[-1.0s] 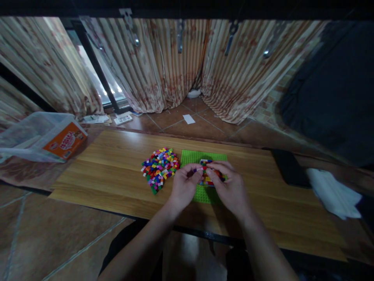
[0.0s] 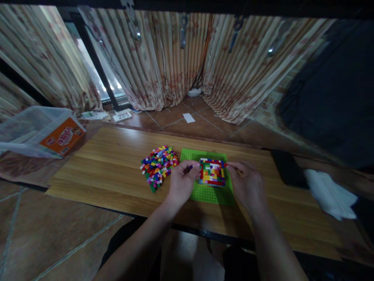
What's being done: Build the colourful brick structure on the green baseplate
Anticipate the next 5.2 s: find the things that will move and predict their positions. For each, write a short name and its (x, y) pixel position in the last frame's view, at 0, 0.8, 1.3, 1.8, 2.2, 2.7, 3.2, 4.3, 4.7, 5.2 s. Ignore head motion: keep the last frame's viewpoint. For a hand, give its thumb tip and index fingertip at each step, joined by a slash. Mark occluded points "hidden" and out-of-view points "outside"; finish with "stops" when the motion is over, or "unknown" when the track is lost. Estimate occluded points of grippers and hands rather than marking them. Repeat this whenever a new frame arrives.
small red brick: (226, 165) (219, 168) (220, 168) hidden hidden hidden hidden hidden hidden hidden
small green brick: hidden hidden hidden hidden (203, 166) (211, 166) (223, 169) (222, 167) (221, 167) hidden
right hand: (228, 165)/(223, 167) (220, 167)/(219, 172) (221, 164)/(222, 170) (218, 164)/(222, 171) (206, 170)/(202, 168) (216, 167)/(211, 167) (225, 169)/(222, 170) (223, 166)/(222, 166) (222, 165)/(221, 166) (205, 172)/(202, 169)

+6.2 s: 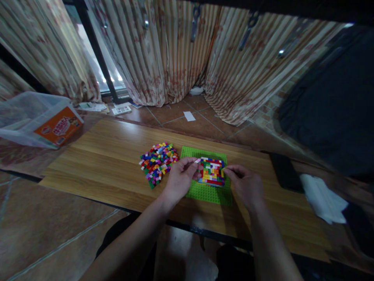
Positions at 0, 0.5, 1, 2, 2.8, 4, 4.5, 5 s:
small pink brick: (198, 161) (198, 161) (198, 162) (203, 168) (214, 167) (213, 166) (214, 165) hidden
small white brick: hidden hidden hidden hidden (196, 164) (197, 166) (200, 167) (204, 167)
left hand: (200, 163)/(200, 162) (200, 164)/(200, 163) (200, 164)/(200, 163) (206, 172)/(209, 172) (197, 167)/(199, 167) (199, 170)/(201, 170) (200, 170)/(205, 171) (203, 171)/(207, 168)
right hand: (225, 169)/(225, 171) (222, 168)/(223, 168) (224, 164)/(222, 168) (209, 169)/(205, 167) (218, 168)/(214, 167) (214, 167)/(213, 167) (214, 167)/(215, 165) (210, 169)/(206, 166)

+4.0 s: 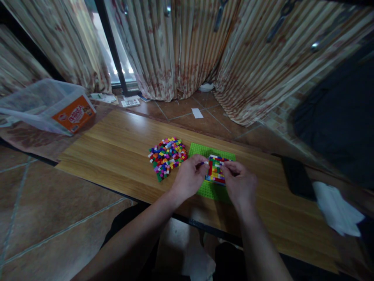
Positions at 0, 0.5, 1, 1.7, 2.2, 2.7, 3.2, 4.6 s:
small white brick: (206, 163) (209, 164) (213, 165) (225, 164) (224, 167) (224, 169) (223, 169) (228, 167)
left hand: (207, 167)/(210, 167) (209, 167)/(214, 168) (211, 168)/(216, 166) (209, 166)/(211, 165) (207, 165)/(210, 164) (207, 165)/(210, 164) (208, 166)/(211, 166) (213, 172)/(207, 157)
right hand: (223, 165)/(222, 165) (223, 166)/(224, 163) (219, 167)/(215, 164) (229, 166)/(222, 164) (227, 168)/(223, 169) (226, 167)/(223, 170) (226, 167)/(223, 170) (233, 168)/(231, 168)

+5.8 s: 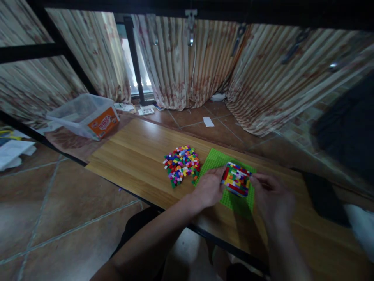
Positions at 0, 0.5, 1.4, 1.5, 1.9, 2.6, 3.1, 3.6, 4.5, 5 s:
small red brick: hidden hidden hidden hidden hidden hidden (191, 164) (204, 168) (252, 171) (240, 175)
small yellow brick: hidden hidden hidden hidden hidden (186, 172) (185, 169) (200, 168) (218, 169) (220, 171)
left hand: (223, 185)/(228, 170) (178, 158)/(184, 150) unknown
right hand: (250, 177)/(250, 178) (196, 184)/(197, 175) (185, 178)/(183, 167) (185, 177)/(183, 168) (185, 177)/(185, 170) (188, 173)/(188, 170) (189, 167)/(191, 167) (205, 168)/(202, 169) (255, 173)/(248, 172) (243, 177)/(239, 177)

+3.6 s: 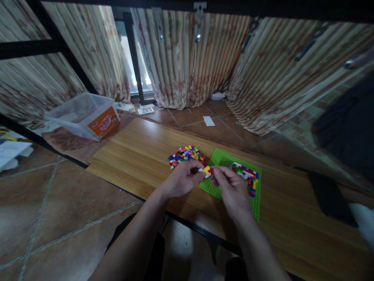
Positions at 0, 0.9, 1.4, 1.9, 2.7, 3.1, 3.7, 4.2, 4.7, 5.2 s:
small red brick: (211, 169) (260, 171) (247, 176) (244, 175) hidden hidden hidden hidden hidden hidden
small yellow brick: (206, 169) (225, 170) (226, 171) (226, 172) (230, 176) (232, 177) (249, 176) (244, 180) (243, 180) hidden
small white brick: (201, 170) hidden hidden hidden hidden hidden hidden hidden hidden (227, 176)
left hand: (209, 175)/(206, 178) (225, 174)/(222, 179) (226, 174)/(222, 181) (227, 176)/(223, 182) (230, 180)/(229, 185) (232, 181)/(231, 187) (228, 177)/(227, 182) (228, 178)/(227, 184) (229, 178)/(228, 184) (233, 181)/(233, 182)
right hand: (213, 169)/(209, 170) (263, 174)/(256, 172) (250, 178)/(245, 178) (246, 176)/(246, 178) (248, 175)/(244, 173) (236, 177)/(231, 177) (254, 177)/(248, 176) (246, 179)/(244, 181) (245, 178)/(243, 181) (240, 180)/(236, 177)

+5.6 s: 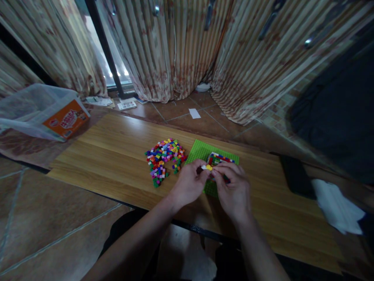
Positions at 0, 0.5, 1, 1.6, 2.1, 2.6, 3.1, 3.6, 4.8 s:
small pink brick: (212, 172) (231, 164) (224, 168) (225, 167) (224, 167) (223, 166) hidden hidden hidden
small yellow brick: (209, 168) (207, 165) (208, 167) (208, 167) (208, 168) (209, 168) (211, 167) (212, 167) (226, 169)
right hand: (214, 170)/(211, 171) (233, 165)/(229, 166) (226, 168)/(224, 169) (227, 168)/(226, 170) (226, 167)/(225, 170) (227, 167)/(224, 169) (214, 171)/(210, 169) (214, 171)/(211, 170) (228, 169)/(227, 169)

